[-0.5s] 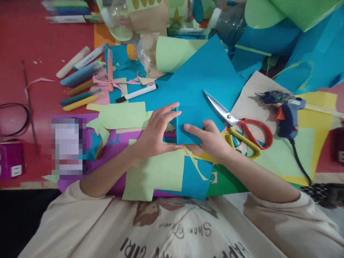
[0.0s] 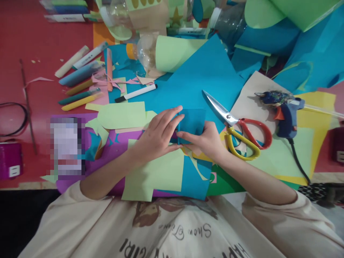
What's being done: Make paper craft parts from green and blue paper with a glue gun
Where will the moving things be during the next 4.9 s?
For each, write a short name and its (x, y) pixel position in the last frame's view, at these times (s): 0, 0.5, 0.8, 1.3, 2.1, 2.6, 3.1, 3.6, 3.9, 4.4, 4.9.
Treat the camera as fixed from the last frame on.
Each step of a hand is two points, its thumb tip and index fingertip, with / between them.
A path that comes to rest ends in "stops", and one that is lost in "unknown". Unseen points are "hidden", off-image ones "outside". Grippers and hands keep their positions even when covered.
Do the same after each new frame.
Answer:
small blue paper piece: (191, 125) (190, 127) (190, 128) (189, 128) (188, 129) (188, 127) (187, 130) stops
left hand: (185, 148)/(187, 117) (187, 153)/(189, 115) (185, 156)/(185, 109) (184, 153)/(188, 114) (184, 154)/(187, 113) (186, 152)/(186, 115) (185, 160)/(185, 111) (183, 151)/(187, 112) (183, 150)/(187, 114) (184, 156)/(182, 108) (184, 151)/(188, 115)
right hand: (173, 131)/(194, 137) (175, 132)/(193, 138) (175, 137)/(181, 134) (172, 136)/(194, 139) (176, 135)/(192, 142) (177, 132)/(196, 141) (174, 139)/(191, 143) (175, 134)/(194, 142) (175, 135)/(192, 142) (175, 134)/(181, 143) (174, 133)/(193, 141)

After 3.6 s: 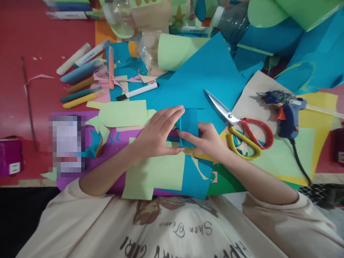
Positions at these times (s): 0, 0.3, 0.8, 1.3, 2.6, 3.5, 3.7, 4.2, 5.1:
small blue paper piece: (188, 128) (188, 128) (187, 127) (187, 128) (185, 128) (183, 126) (181, 130) (178, 130) (176, 126)
blue hot glue gun: (287, 109) (287, 109) (287, 109) (287, 109) (287, 109) (287, 109) (287, 109) (287, 109) (303, 106)
left hand: (185, 150)/(189, 110) (184, 149)/(190, 112) (186, 154)/(185, 106) (186, 150)/(190, 113) (185, 153)/(184, 108) (185, 147)/(183, 110) (182, 131)/(177, 128) (181, 131)/(171, 128) (178, 127)/(169, 124)
right hand: (177, 133)/(196, 141) (176, 134)/(193, 141) (177, 133)/(182, 142) (176, 131)/(194, 140) (177, 130)/(195, 140) (176, 132)/(190, 142) (174, 137)/(189, 144) (170, 139)/(189, 148) (276, 120)/(290, 121)

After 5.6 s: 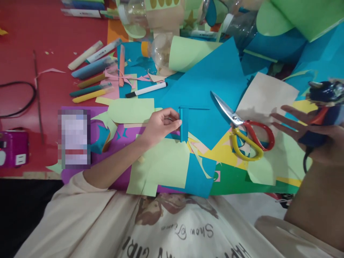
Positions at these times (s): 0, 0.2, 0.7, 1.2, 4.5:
small blue paper piece: (184, 125) (184, 125) (183, 126) (181, 123) (179, 117)
blue hot glue gun: (331, 102) (330, 99) (240, 118) (241, 108) (234, 118)
left hand: (187, 126)/(177, 122) (186, 124)/(177, 121) (188, 125)/(177, 122) (188, 122)/(174, 120) (183, 115)/(169, 116)
right hand: (294, 117)/(281, 115) (298, 116)/(308, 120) (230, 131)/(225, 133) (222, 119)/(218, 121) (213, 128)/(216, 135)

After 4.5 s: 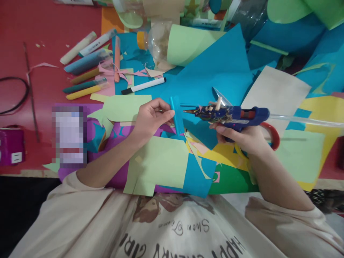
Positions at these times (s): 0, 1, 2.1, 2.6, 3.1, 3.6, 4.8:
small blue paper piece: (177, 115) (180, 121) (175, 114) (182, 123) (180, 121) (180, 118) (185, 121)
blue hot glue gun: (236, 118) (234, 118) (226, 123) (250, 102) (270, 104) (291, 106) (291, 106)
left hand: (181, 114)/(167, 114) (185, 121)/(171, 119) (179, 111)/(166, 112) (186, 124)/(173, 121) (182, 121)/(171, 118) (182, 116)/(170, 116) (182, 124)/(176, 124)
right hand: (213, 128)/(217, 135) (212, 128)/(216, 137) (208, 133)/(219, 139) (233, 113)/(233, 115) unknown

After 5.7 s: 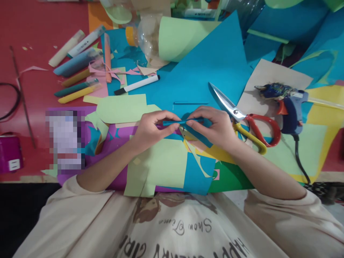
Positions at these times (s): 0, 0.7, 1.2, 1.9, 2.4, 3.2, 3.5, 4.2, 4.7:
left hand: (180, 124)/(180, 123) (181, 124)/(180, 122) (182, 124)/(180, 120) (181, 126)/(182, 122) (181, 126)/(182, 122) (183, 128)/(182, 102) (183, 129)/(185, 121) (177, 125)/(181, 118) (179, 123)/(179, 121)
right hand: (185, 121)/(185, 125) (182, 124)/(184, 127) (186, 123)/(185, 114) (186, 123)/(187, 109) (186, 124)/(186, 109) (187, 124)/(186, 110) (188, 124)/(188, 110) (187, 124)/(187, 123) (186, 124)/(188, 122)

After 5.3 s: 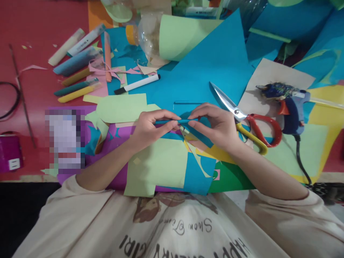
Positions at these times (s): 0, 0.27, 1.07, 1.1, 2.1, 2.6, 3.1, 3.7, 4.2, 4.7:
small blue paper piece: (177, 121) (176, 121) (179, 121) (178, 121) (174, 128) (174, 129) (160, 117) (156, 128) (160, 113) (176, 123)
left hand: (180, 122)/(180, 121) (180, 122)/(180, 121) (180, 123)/(179, 122) (180, 123)/(179, 122) (181, 129)/(187, 128) (179, 129)/(187, 129) (168, 117)/(169, 119) (156, 128)/(156, 134) (164, 116)/(168, 113) (182, 123)/(181, 122)
right hand: (187, 122)/(187, 123) (187, 124)/(187, 114) (189, 122)/(191, 117) (189, 122)/(191, 118) (184, 130)/(192, 122) (184, 130)/(193, 126) (190, 117)/(192, 108) (178, 131)/(171, 124) (182, 125)/(177, 121) (184, 124)/(183, 124)

